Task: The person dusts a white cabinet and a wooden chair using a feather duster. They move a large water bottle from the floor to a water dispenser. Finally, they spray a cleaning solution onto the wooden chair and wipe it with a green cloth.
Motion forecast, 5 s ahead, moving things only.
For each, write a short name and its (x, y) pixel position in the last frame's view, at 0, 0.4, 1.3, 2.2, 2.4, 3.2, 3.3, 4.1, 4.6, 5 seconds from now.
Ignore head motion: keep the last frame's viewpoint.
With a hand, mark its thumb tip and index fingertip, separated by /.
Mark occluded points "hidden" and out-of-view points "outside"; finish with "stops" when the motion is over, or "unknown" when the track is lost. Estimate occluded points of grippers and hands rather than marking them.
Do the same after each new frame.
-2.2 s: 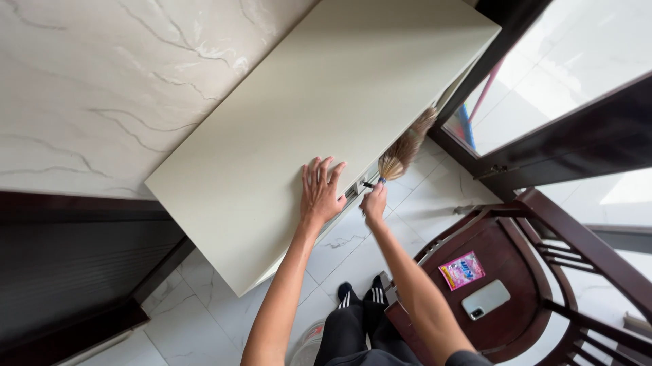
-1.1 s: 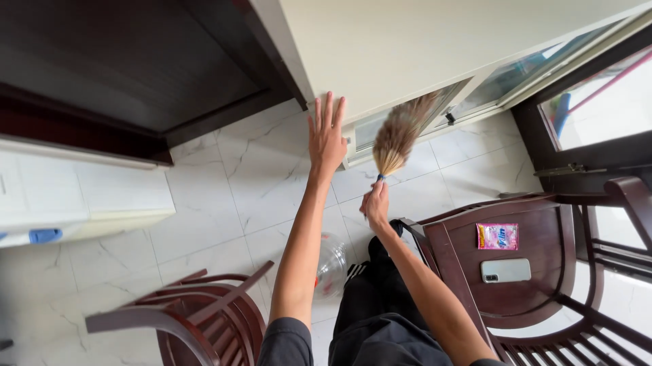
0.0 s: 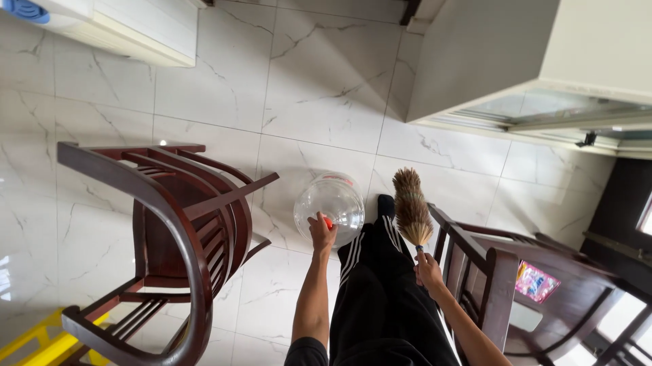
brown feather duster: (413, 213) (404, 191) (311, 76) hidden hidden hidden (200, 131) (187, 231) (192, 225) (194, 250)
large clear water bottle with red cap: (329, 209) (321, 213) outside hidden hidden outside outside outside outside outside
left hand: (335, 223)/(323, 212) (321, 223)/(306, 213) outside unknown
right hand: (418, 250)/(414, 258) (421, 230)/(419, 239) (322, 124)/(325, 135) outside outside (40, 93)/(79, 87) (132, 163)/(143, 160) (150, 229)/(151, 236) (166, 221)/(174, 222) (47, 213)/(82, 195)

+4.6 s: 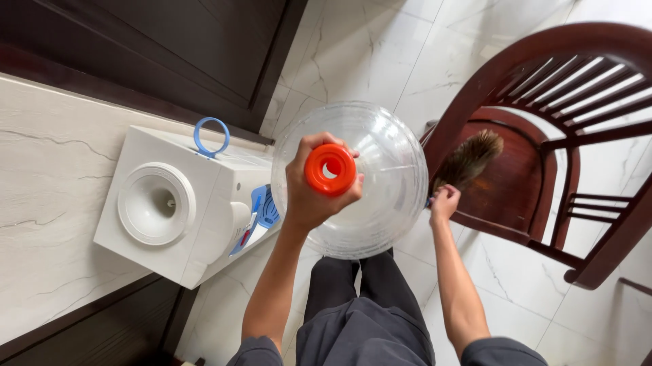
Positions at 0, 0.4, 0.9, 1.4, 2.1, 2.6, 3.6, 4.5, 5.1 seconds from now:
brown feather duster: (464, 166) (477, 194) stops
large clear water bottle with red cap: (350, 180) (391, 191) (373, 192) (373, 210) (343, 234) (349, 188) (362, 96) (356, 55) (261, 58)
left hand: (362, 175)/(338, 144) (322, 219)/(288, 180) (188, 237)/(163, 192) (201, 225)/(182, 168) (189, 326)/(177, 275) (136, 246)/(138, 174) (145, 167)/(111, 148) (201, 150)/(206, 135) (97, 184)/(98, 171)
right hand: (448, 186)/(450, 185) (427, 212)/(417, 194) (400, 206)/(368, 202) (383, 208)/(352, 215) (371, 195)/(359, 186) (370, 188)/(378, 170) (275, 106)/(319, 65) (148, 135)/(182, 74) (159, 191)/(152, 185)

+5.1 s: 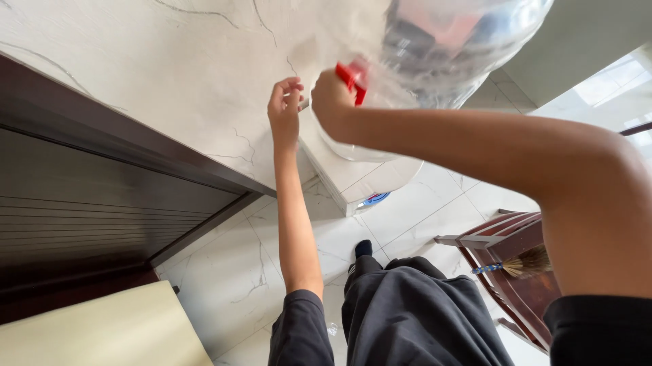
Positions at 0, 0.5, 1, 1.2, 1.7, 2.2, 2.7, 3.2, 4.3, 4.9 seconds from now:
brown feather duster: (525, 264) (525, 264) (525, 264) (525, 264) (525, 264) (525, 264) (484, 212) (638, 209) outside outside
large clear water bottle with red cap: (423, 56) (306, 65) (187, 153) (187, 153) (187, 153) (187, 153) (187, 153) (187, 153) hidden hidden
left hand: (297, 90)/(299, 81) (237, 119)/(222, 102) (289, 168)/(280, 160) (317, 174)/(296, 164) (329, 179)/(307, 167) (455, 191)/(458, 176) (482, 191)/(470, 184) (504, 204)/(482, 197) outside outside
right hand: (351, 112)/(343, 107) (279, 140)/(259, 137) (393, 217)/(393, 214) (432, 217)/(432, 213) (451, 237)/(452, 240) (442, 232)/(448, 240) (442, 229)/(445, 234) (555, 225)/(551, 228) outside outside

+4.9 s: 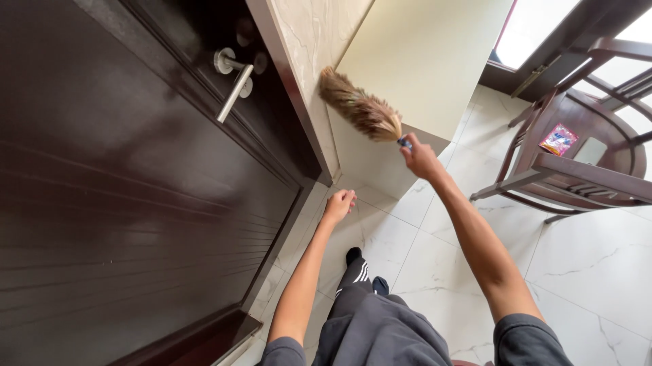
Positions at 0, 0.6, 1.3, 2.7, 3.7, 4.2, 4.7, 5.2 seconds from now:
brown feather duster: (367, 112) (435, 26) outside (338, 163) (311, 124) (331, 141) (353, 157) (374, 148)
left hand: (354, 191)/(355, 199) (385, 131)/(383, 117) (402, 125)/(394, 114) (377, 177)/(376, 172) (354, 176)/(362, 191) (371, 118)/(363, 105) unknown
right hand: (402, 148)/(405, 139) (431, 108)/(434, 101) (471, 83)/(475, 77) (416, 161)/(408, 149) (348, 141)/(349, 136) (379, 161)/(377, 153) (383, 173)/(383, 166) (393, 174)/(389, 173)

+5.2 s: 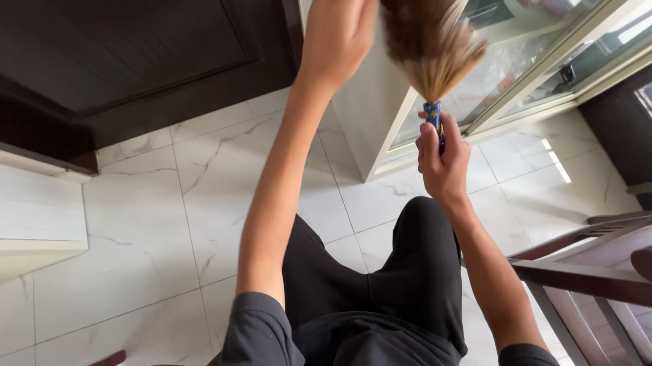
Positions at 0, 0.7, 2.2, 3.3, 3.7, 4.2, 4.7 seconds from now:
brown feather duster: (430, 46) (324, 22) (549, 90) outside (572, 15) (507, 57) (481, 91)
right hand: (422, 131)/(416, 129) (339, 84)/(336, 96) (479, 179)/(485, 172) (501, 73)/(498, 74) (471, 83)/(467, 80) (434, 109)/(430, 106) (420, 119)/(414, 118)

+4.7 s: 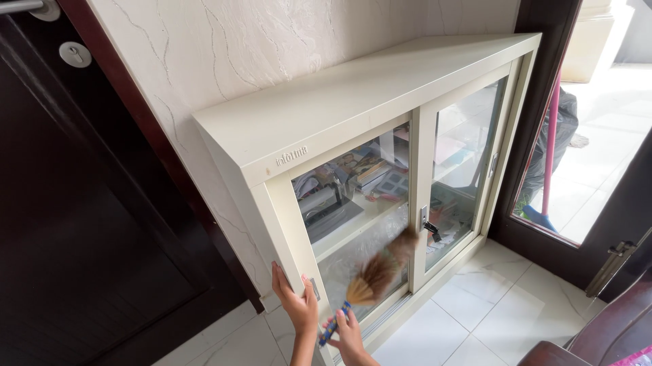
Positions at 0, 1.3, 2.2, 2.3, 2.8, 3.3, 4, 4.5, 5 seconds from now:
brown feather duster: (377, 274) (338, 295) (371, 325) (378, 329) (439, 196) (436, 171) (492, 138) (488, 142) (469, 166)
left hand: (304, 276)/(279, 265) (315, 279)/(291, 264) (321, 284)/(294, 271) (321, 284)/(295, 272) (318, 288)/(294, 274) (333, 298)/(312, 290) (457, 190)/(462, 173) (449, 192)/(452, 179) (448, 189)/(446, 176)
right hand: (341, 310)/(338, 311) (343, 350)/(345, 339) outside outside (410, 261)/(408, 258) (420, 226)/(419, 225) (469, 181)/(466, 186) (470, 173)/(466, 180) (457, 215)/(458, 207)

